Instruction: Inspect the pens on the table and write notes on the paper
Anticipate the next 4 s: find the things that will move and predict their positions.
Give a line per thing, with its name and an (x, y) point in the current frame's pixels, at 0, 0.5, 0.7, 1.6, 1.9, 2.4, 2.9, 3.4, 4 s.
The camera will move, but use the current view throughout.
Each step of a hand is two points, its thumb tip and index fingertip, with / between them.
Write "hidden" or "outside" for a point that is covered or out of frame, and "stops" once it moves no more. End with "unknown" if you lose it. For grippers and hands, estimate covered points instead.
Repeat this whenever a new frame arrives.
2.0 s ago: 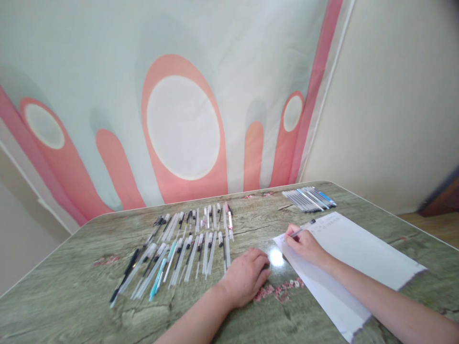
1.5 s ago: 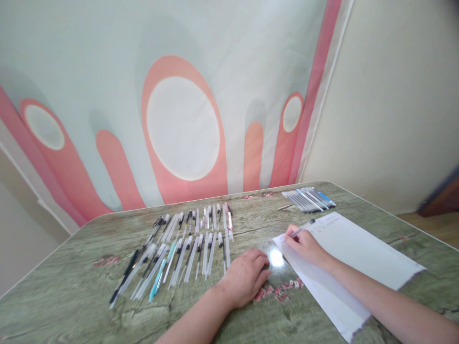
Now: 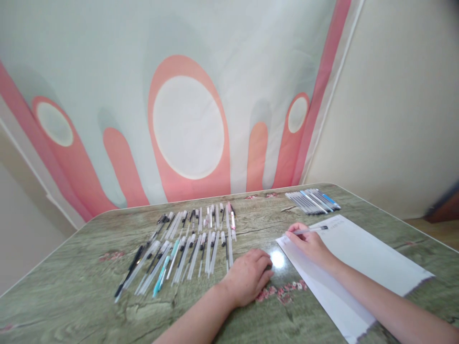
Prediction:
clear pen with dark end: (308, 230) (299, 232) (273, 223) (271, 225) stops
left hand: (273, 274)/(275, 269) (270, 273)/(274, 269) (270, 275)/(275, 272) (244, 234)/(246, 235) (244, 235)/(247, 233) (243, 222)/(246, 219) (238, 216)/(240, 215) (241, 234)/(240, 234) (241, 230)/(242, 232)
right hand: (290, 233)/(290, 235) (289, 228)/(283, 231) (264, 220)/(259, 223) (264, 220)/(259, 221) (264, 220)/(259, 221) stops

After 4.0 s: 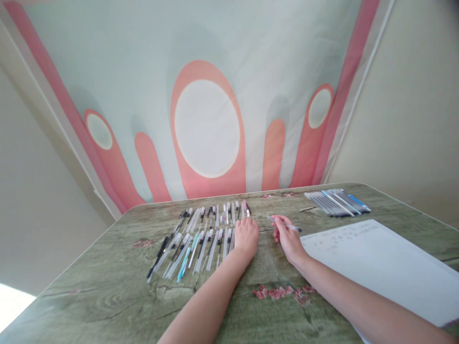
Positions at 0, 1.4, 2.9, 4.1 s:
left hand: (257, 227)/(258, 229) (259, 218)/(254, 218) (263, 224)/(262, 221) (264, 223)/(262, 221)

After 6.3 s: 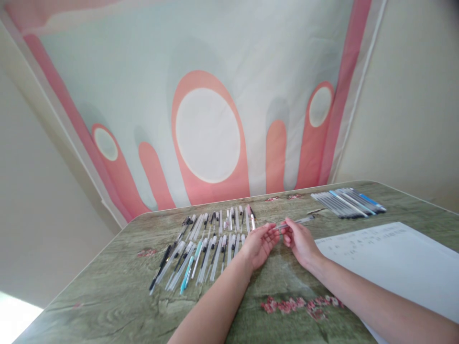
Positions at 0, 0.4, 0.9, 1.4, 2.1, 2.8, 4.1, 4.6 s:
clear pen with dark end: (293, 224) (292, 224) (292, 223) (293, 223) (297, 222) (287, 229) (268, 225) (266, 226)
left hand: (269, 226)/(274, 226) (273, 228)/(276, 225) (260, 218)/(262, 219) (256, 233)/(254, 233) (268, 245)/(269, 242) (255, 219)/(256, 223) (256, 219)/(247, 212) (259, 221)/(248, 210)
right hand: (288, 219)/(284, 225) (288, 220)/(284, 229) (289, 218)/(282, 226) (287, 221)/(282, 225) (288, 221)/(283, 222) (288, 224)/(278, 223) (278, 228)/(272, 225) (272, 233)/(266, 227)

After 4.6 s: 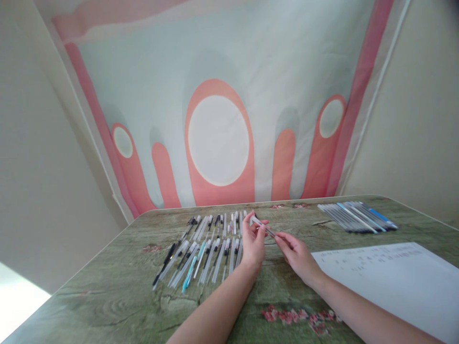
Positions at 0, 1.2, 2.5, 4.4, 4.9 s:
left hand: (265, 226)/(254, 214) (272, 230)/(254, 217) (310, 281)/(315, 266) (315, 285)/(311, 268) (310, 282)/(311, 267)
right hand: (277, 240)/(271, 234) (276, 239)/(267, 234) (338, 226)/(339, 230) unknown

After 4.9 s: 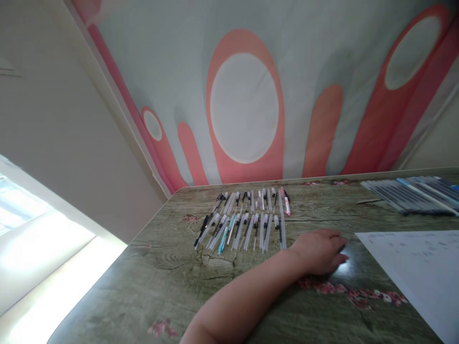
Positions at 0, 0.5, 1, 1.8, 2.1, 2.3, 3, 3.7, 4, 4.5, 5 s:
translucent pen barrel: (283, 233) (283, 233) (283, 233) (292, 232) (287, 224) (283, 209) (278, 201) (259, 199) (254, 198) stops
thin black ink refill: hidden hidden hidden hidden hidden hidden hidden (285, 227) (286, 220) (282, 210) (281, 207)
left hand: (351, 258)/(352, 244) (283, 191)/(278, 200) (281, 205)/(277, 210) (283, 212)/(275, 221) (290, 212)/(286, 219) (281, 195)/(281, 201) (266, 194)/(271, 196) (260, 199)/(259, 200) (255, 198)/(254, 199) (247, 197)/(247, 199) (250, 197)/(251, 200)

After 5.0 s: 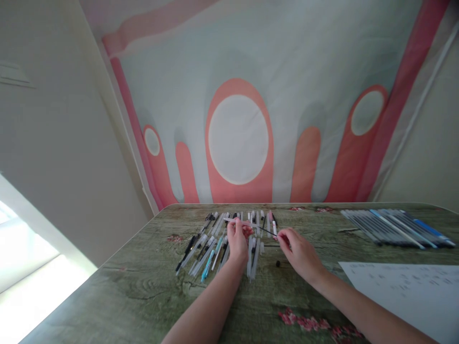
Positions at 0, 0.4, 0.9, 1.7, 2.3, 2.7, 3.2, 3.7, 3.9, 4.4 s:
translucent pen barrel: (240, 222) (242, 223) (264, 228) (269, 232) (265, 231) (264, 230) stops
small black pen tip: (278, 264) (278, 264) (278, 264) hidden hidden hidden hidden (287, 229) (285, 229) (284, 231)
left hand: (239, 220)/(241, 222) (244, 219)/(246, 223) (267, 227)/(269, 230) (270, 231)/(273, 232) (266, 230)/(268, 230) stops
right hand: (283, 238)/(279, 240) (284, 237)/(279, 237) (289, 237)/(282, 227) (292, 232)/(286, 222) (286, 232)/(285, 232) (286, 234)/(284, 237) (318, 259)/(316, 255) (288, 234)/(282, 231) (289, 234)/(281, 228) (287, 237)/(283, 233)

